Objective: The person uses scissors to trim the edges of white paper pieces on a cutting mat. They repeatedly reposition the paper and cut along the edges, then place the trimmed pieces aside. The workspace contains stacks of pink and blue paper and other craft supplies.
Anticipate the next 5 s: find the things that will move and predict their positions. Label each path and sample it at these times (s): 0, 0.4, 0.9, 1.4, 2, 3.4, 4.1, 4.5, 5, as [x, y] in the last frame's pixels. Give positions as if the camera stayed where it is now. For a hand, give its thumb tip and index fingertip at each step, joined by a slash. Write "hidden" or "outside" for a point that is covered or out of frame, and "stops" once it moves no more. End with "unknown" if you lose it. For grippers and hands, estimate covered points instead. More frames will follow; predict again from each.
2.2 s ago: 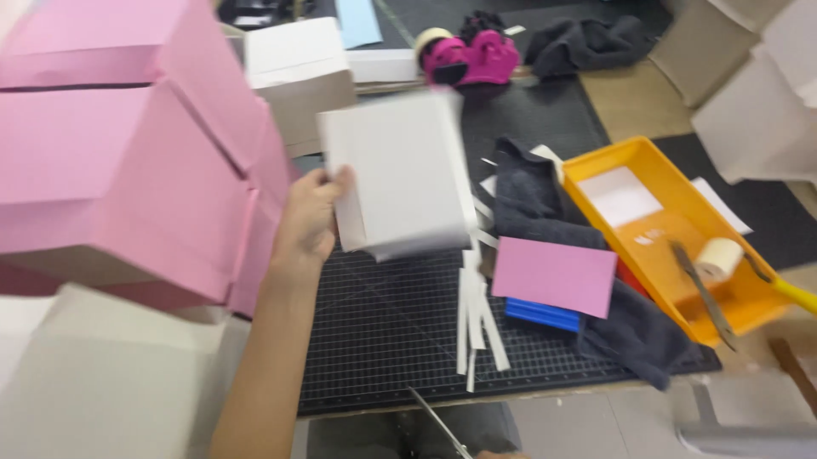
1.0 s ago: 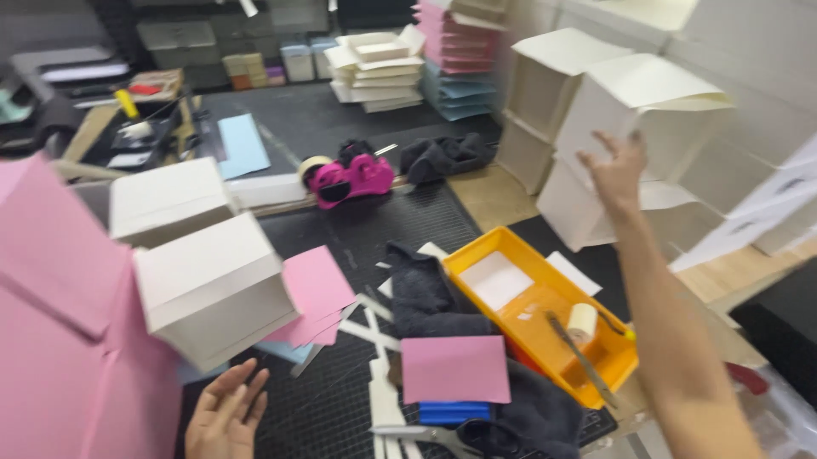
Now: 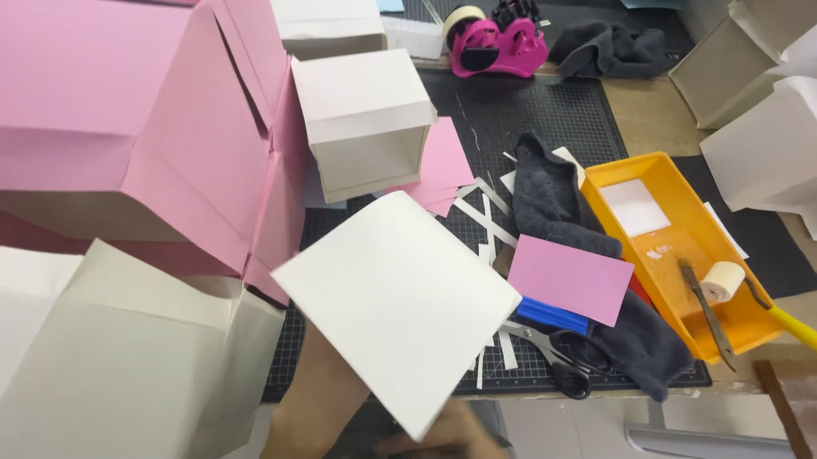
white box with untrimmed paper edges: [396, 312] [399, 338] [403, 318] [402, 316] [405, 314] [409, 315] stops
black-handled scissors: [543, 344] [562, 353] [591, 367] [577, 337] [585, 338] [565, 316] [563, 305] stops
square white paper sheet: hidden [444, 269] [482, 202] [507, 165] stops
left hand: [295, 272]/[359, 273] [468, 307]/[456, 305] [472, 325]/[462, 225] [478, 327]/[445, 219] [479, 322]/[445, 217] [482, 322]/[444, 217] [480, 321]/[454, 247] [480, 321]/[468, 237] [482, 322]/[466, 231]
right hand: [396, 438]/[394, 387] [579, 386]/[571, 350] [602, 452]/[611, 379] [616, 403]/[599, 359] [627, 409]/[608, 362] [598, 383]/[585, 334] [603, 373]/[586, 324] [595, 371]/[582, 322] [604, 371]/[585, 321]

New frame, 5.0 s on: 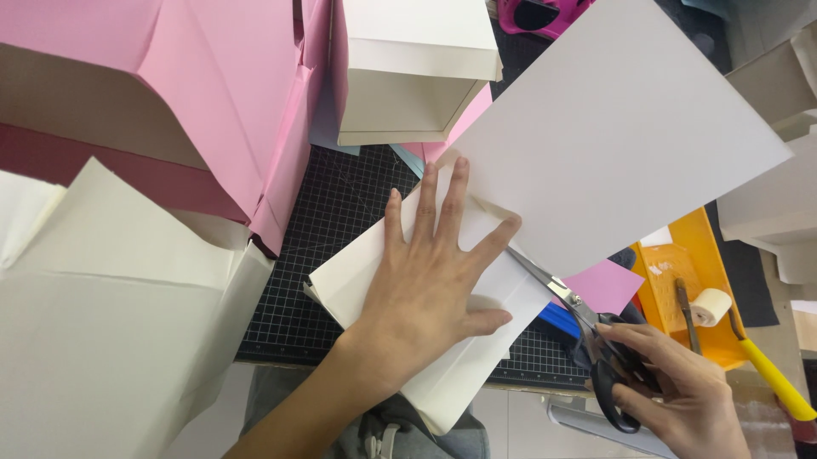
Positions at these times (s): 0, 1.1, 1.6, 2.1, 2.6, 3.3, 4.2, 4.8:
white box with untrimmed paper edges: [430, 297] [438, 294] [440, 293] [446, 297] [452, 306] [457, 303] [478, 292] [486, 305]
black-handled scissors: [578, 307] [578, 295] [572, 289] [572, 285] [569, 265] [562, 252] [550, 234] [540, 218]
left hand: [505, 318]/[517, 216] [514, 315]/[514, 190] [514, 321]/[517, 177] [518, 322]/[510, 171] [517, 323]/[505, 174] [513, 310]/[494, 159] [522, 288]/[484, 145] [522, 293]/[500, 151]
right hand: [611, 385]/[605, 332] [606, 367]/[598, 315] [611, 367]/[597, 315] [604, 354]/[593, 306] [597, 331]/[585, 284] [596, 322]/[586, 275] [574, 298]/[565, 253] [558, 282]/[553, 239]

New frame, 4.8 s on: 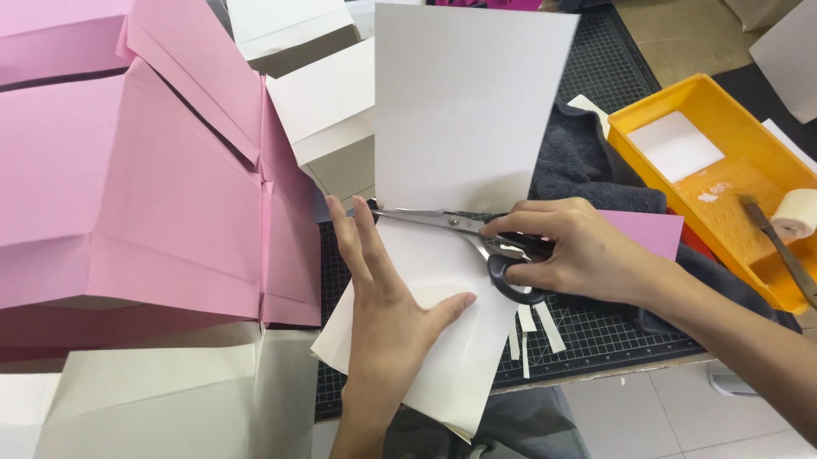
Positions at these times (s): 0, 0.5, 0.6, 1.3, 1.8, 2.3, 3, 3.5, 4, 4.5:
white box with untrimmed paper edges: [417, 325] [419, 322] [422, 320] [443, 335] [450, 319] [440, 319] stops
black-handled scissors: [462, 223] [466, 220] [499, 222] [517, 296] [569, 314] [653, 376] [670, 418] [653, 411] hidden hidden
square white paper sheet: [466, 108] [466, 108] [477, 148] [470, 171] stops
left hand: [473, 297]/[357, 201] [479, 297]/[370, 199] [490, 300]/[378, 201] [442, 400]/[499, 295] [534, 384]/[496, 278] [561, 381]/[471, 260] [548, 370]/[468, 262] [551, 386]/[469, 262] [550, 391]/[469, 261] [550, 394]/[470, 264]
right hand: [504, 274]/[483, 237] [516, 265]/[488, 233] [533, 255]/[503, 222] [516, 330]/[516, 295] [569, 353]/[570, 296] outside/[660, 386] [690, 436]/outside outside/[676, 428] unknown

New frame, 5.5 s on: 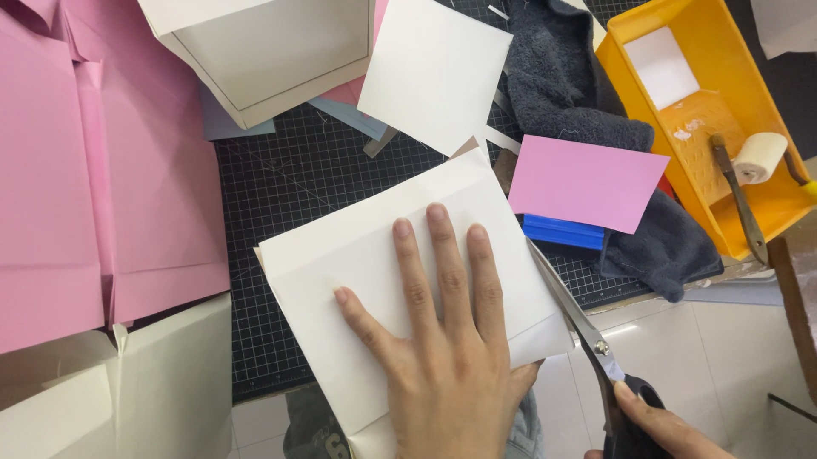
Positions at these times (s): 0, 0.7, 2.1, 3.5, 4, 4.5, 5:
black-handled scissors: [601, 352] [588, 312] [594, 314] [608, 211] [585, 275] stops
blue plastic squeegee: [563, 233] [563, 233] [563, 233] [563, 233] [556, 231] [618, 230] [524, 190]
left hand: [537, 370]/[476, 226] [520, 315]/[477, 231] [532, 367]/[478, 229] [529, 366]/[486, 226] [474, 411]/[532, 269] [527, 420]/[567, 353] [470, 342]/[485, 269]
right hand: [620, 383]/[600, 418] [576, 424]/[597, 344] [567, 415]/[589, 338] [579, 275]/[574, 220] [543, 243]/[555, 200] [630, 215]/[601, 183] [528, 202]/[530, 144]

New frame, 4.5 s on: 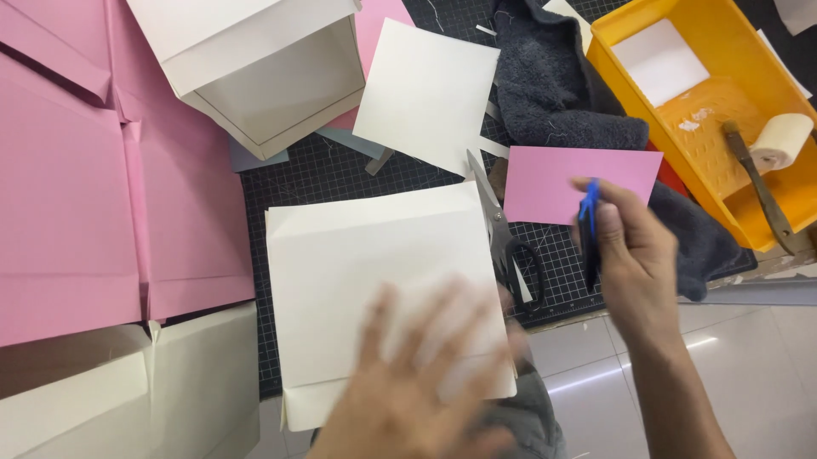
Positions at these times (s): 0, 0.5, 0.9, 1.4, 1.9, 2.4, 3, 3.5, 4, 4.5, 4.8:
white box with untrimmed paper edges: [387, 300] [379, 305] [376, 299] [385, 304] [369, 275] [352, 280] [338, 243] [337, 236] [339, 235] [343, 230] [348, 226]
black-handled scissors: [503, 235] [503, 235] [503, 235] [503, 235] [503, 235] [522, 264] [491, 369] [494, 373] [498, 372] [366, 453] outside
blue plastic squeegee: [588, 229] [484, 197] [471, 188] [464, 204] [559, 211] [564, 225] stops
left hand: [494, 415]/[516, 347] [424, 338]/[438, 271] [424, 331]/[432, 265] [435, 332]/[432, 262] [423, 286]/[418, 214] [357, 351]/[409, 240] [370, 301]/[408, 204] [370, 296]/[406, 205] [381, 293]/[405, 203] [434, 289]/[410, 197] [410, 282]/[403, 190]
right hand: [599, 213]/[575, 184] [494, 208]/[490, 154] [491, 203]/[489, 152] [484, 213]/[468, 164] [544, 241]/[554, 208] [529, 317]/[530, 255] [511, 382]/[488, 389] [488, 394]/[501, 399] [487, 403]/[496, 389] [374, 430]/outside [335, 458]/outside

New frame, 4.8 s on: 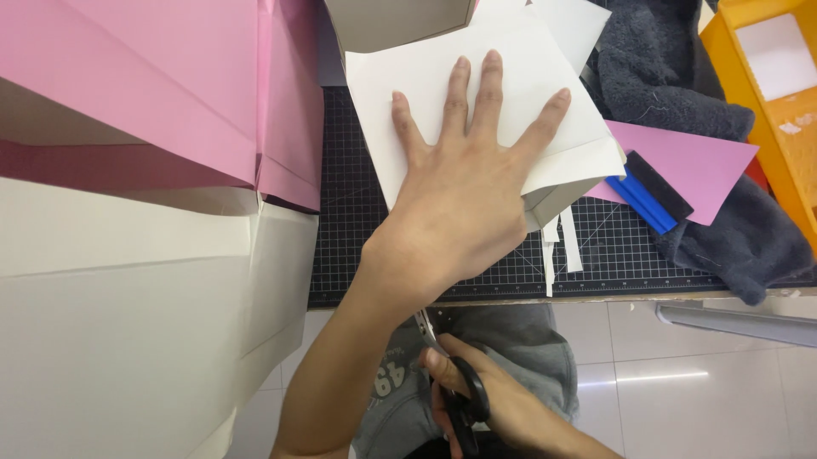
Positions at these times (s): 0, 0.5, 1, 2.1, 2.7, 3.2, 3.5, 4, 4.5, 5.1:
white box with untrimmed paper edges: [483, 125] [484, 122] [486, 123] [454, 142] [457, 109] [503, 136] stops
black-handled scissors: [437, 347] [438, 341] [447, 352] [696, 424] [624, 380] [645, 328] [611, 296] [580, 271] [585, 274] [510, 338]
left hand: [541, 187]/[561, 90] [509, 182]/[564, 76] [487, 173]/[565, 73] [523, 268]/[525, 249] [423, 96]/outside [520, 155]/[585, 84] [526, 160]/[580, 91] [522, 153]/[574, 97] [525, 149]/[573, 91] [523, 140]/[579, 84]
right hand: [420, 347]/[428, 377] [417, 348]/[422, 367] [411, 362]/[426, 373] [634, 413]/[559, 393] [563, 379]/[537, 384] [602, 348]/[577, 368] [582, 323]/[569, 348] [575, 321]/[596, 354] [566, 337]/[572, 348] [475, 339]/[452, 376]

